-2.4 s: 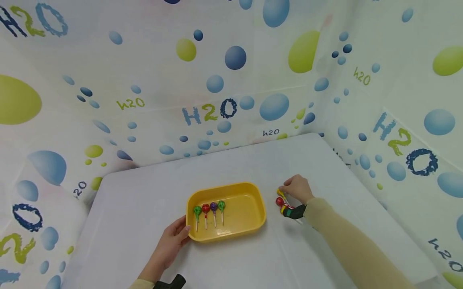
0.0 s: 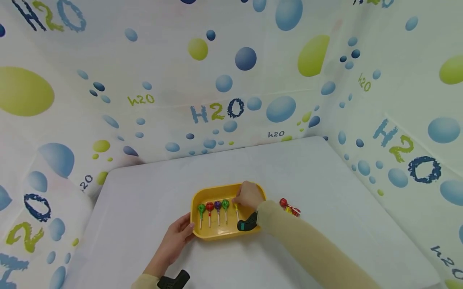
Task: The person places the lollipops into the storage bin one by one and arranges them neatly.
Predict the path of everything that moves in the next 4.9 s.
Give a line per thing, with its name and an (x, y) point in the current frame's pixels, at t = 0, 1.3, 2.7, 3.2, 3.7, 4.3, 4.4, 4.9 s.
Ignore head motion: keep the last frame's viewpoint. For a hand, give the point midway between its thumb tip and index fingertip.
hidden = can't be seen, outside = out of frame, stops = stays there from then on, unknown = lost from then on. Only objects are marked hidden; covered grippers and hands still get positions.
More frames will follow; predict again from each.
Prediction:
right hand: (229, 203) (228, 203) (229, 202) (248, 180) (283, 181) (276, 199) (276, 199) (277, 194)

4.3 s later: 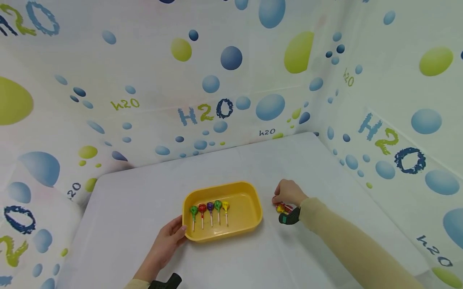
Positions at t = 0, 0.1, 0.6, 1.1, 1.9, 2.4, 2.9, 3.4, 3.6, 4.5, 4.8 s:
red lollipop: (276, 201) (276, 202) (277, 197) (266, 183) (236, 208) stops
right hand: (268, 199) (269, 200) (269, 194) (256, 178) (228, 205) (227, 205) (227, 205) (227, 203) (229, 199) (280, 193) (281, 202)

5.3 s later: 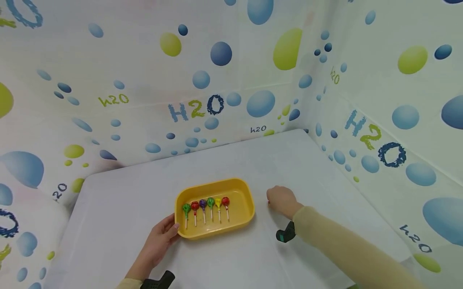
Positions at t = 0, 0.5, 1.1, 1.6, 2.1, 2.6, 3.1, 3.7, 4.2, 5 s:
golden yellow lollipop: hidden hidden (257, 179) (238, 194) (231, 202) stops
right hand: (266, 203) (266, 202) (248, 176) (229, 189) (226, 197) stops

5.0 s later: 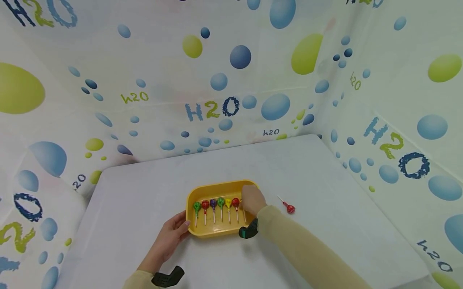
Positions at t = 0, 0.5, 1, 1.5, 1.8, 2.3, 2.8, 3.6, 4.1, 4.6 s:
red lollipop: (289, 208) (289, 208) (289, 208) (289, 208) (289, 208) (288, 204) (290, 204) (290, 201) (287, 186) (264, 170)
right hand: (237, 203) (238, 201) (242, 192) (288, 182) (284, 204) (290, 212) (290, 212) (291, 206) (282, 196) (261, 165)

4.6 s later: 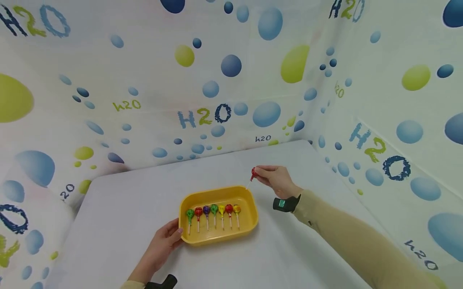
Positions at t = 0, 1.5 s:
right hand: (251, 169) (233, 204)

